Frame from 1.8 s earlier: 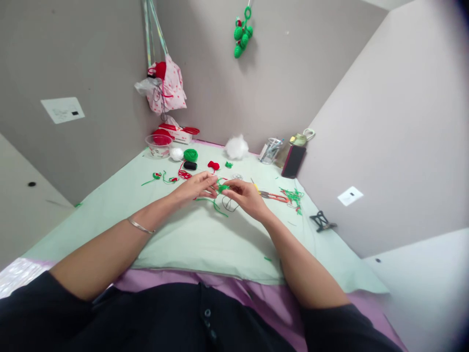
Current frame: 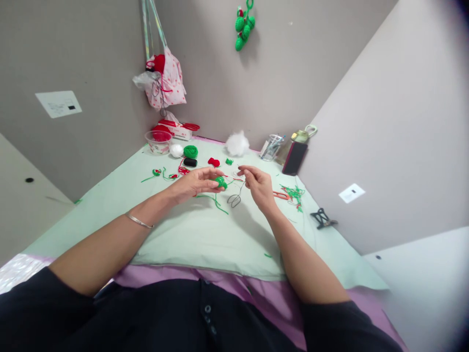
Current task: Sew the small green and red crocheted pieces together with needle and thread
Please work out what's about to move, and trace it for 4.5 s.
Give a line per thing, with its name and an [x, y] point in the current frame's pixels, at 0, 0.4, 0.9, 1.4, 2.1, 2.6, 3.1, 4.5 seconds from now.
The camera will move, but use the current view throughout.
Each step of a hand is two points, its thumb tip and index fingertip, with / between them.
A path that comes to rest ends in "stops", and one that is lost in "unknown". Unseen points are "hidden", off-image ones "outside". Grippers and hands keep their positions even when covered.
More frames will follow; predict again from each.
left hand: [220, 184]/[224, 176] [223, 193]/[224, 179] [225, 191]/[218, 185] [224, 187]/[218, 175] [222, 185]/[220, 175] [222, 186]/[221, 177] [223, 188]/[221, 179] [221, 198]/[225, 188]
right hand: [245, 170]/[238, 169] [229, 184]/[226, 181] [229, 181]/[229, 183] [233, 178]/[227, 181] [239, 179]/[233, 172] [239, 181]/[231, 174] [231, 181]/[230, 181] [230, 187]/[229, 188]

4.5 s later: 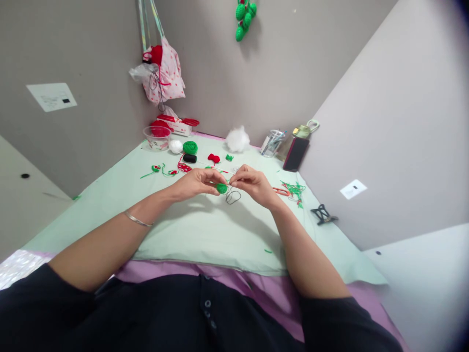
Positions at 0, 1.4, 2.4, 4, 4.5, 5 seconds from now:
small green crocheted piece: [221, 188] [220, 189] [220, 194] [215, 176] [217, 174] [219, 176]
needle with black thread: [232, 193] [233, 194] [230, 199] hidden [230, 206] [232, 211]
left hand: [221, 194]/[225, 184] [220, 196]/[222, 187] [223, 201]/[220, 193] [214, 175]/[208, 168] [217, 177]/[219, 173] [220, 176]/[216, 173]
right hand: [230, 183]/[229, 184] [232, 185]/[229, 188] [226, 192]/[226, 193] unknown

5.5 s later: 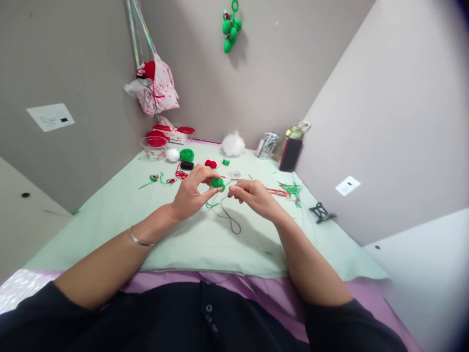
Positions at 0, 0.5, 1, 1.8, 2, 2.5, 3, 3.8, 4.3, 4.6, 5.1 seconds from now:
needle with black thread: [228, 208] [229, 212] [229, 210] [229, 209] [229, 209] [226, 211] [225, 212] [225, 214] [224, 213] [224, 214] [253, 191]
left hand: [221, 188]/[221, 179] [224, 193]/[226, 182] [222, 182]/[218, 172] [221, 181]/[215, 170] [221, 182]/[214, 172] [223, 182]/[214, 176] [221, 181]/[212, 174] [223, 182]/[213, 178] [227, 190]/[219, 183] [228, 197]/[223, 189] [223, 190]/[223, 187]
right hand: [226, 190]/[228, 201] [227, 182]/[228, 196] [235, 180]/[231, 170] [229, 186]/[229, 190] [227, 186]/[228, 189] [222, 189]/[224, 192] [223, 190]/[218, 185] [220, 190]/[220, 188] [227, 184]/[228, 185] [233, 179]/[235, 181] [282, 158]/[285, 158]

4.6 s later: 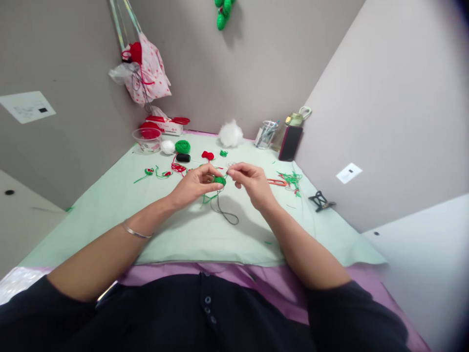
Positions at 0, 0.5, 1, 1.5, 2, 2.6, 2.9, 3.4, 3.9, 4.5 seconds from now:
small green crocheted piece: [219, 181] [215, 178] [216, 180] [217, 182] [215, 175] [214, 173] [213, 173] [213, 173] [214, 174] [216, 176]
needle with black thread: [221, 205] [251, 181] [225, 187] [267, 159] [251, 180] [229, 196] [229, 197] stops
left hand: [225, 188]/[220, 180] [220, 181]/[220, 178] [221, 181]/[220, 179] [220, 188]/[220, 183] [214, 172]/[215, 168] [217, 175]/[217, 167] [218, 177]/[217, 168] [217, 177]/[216, 168] [218, 178]/[215, 170] [219, 180]/[216, 173]
right hand: [229, 169]/[231, 172] [281, 146]/[284, 145] [229, 176]/[232, 179] [285, 139]/[288, 147] [264, 167]/[255, 168] [224, 178]/[222, 181] [222, 182]/[221, 185] stops

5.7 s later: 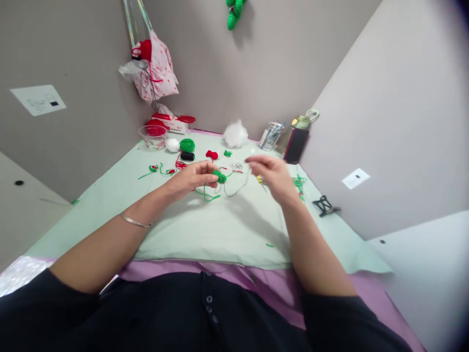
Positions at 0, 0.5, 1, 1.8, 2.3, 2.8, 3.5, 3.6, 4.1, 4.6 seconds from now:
needle with black thread: [245, 180] [242, 178] [251, 178] [233, 195] stops
right hand: [251, 165]/[254, 165] [256, 160]/[255, 165] [261, 158]/[256, 149] [235, 179]/[229, 181] [235, 180]/[229, 184] [232, 182]/[228, 186] [229, 184]/[222, 184] [229, 184]/[223, 184] [225, 183]/[224, 185] [229, 182]/[224, 181]

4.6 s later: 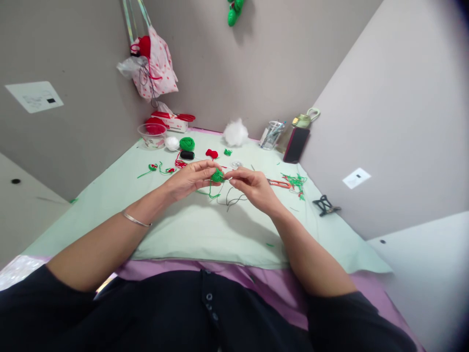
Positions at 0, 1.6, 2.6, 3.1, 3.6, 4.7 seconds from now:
needle with black thread: [231, 195] [297, 169] [230, 196] stops
left hand: [218, 169]/[221, 171] [210, 160]/[202, 158] [219, 172]/[212, 166] [224, 172]/[221, 169] [212, 157]/[212, 155] [221, 175]/[221, 166]
right hand: [229, 181]/[224, 180] [294, 142]/[284, 139] [230, 182]/[233, 192] [222, 179]/[220, 179] [226, 176]/[223, 179] [221, 181]/[221, 183]

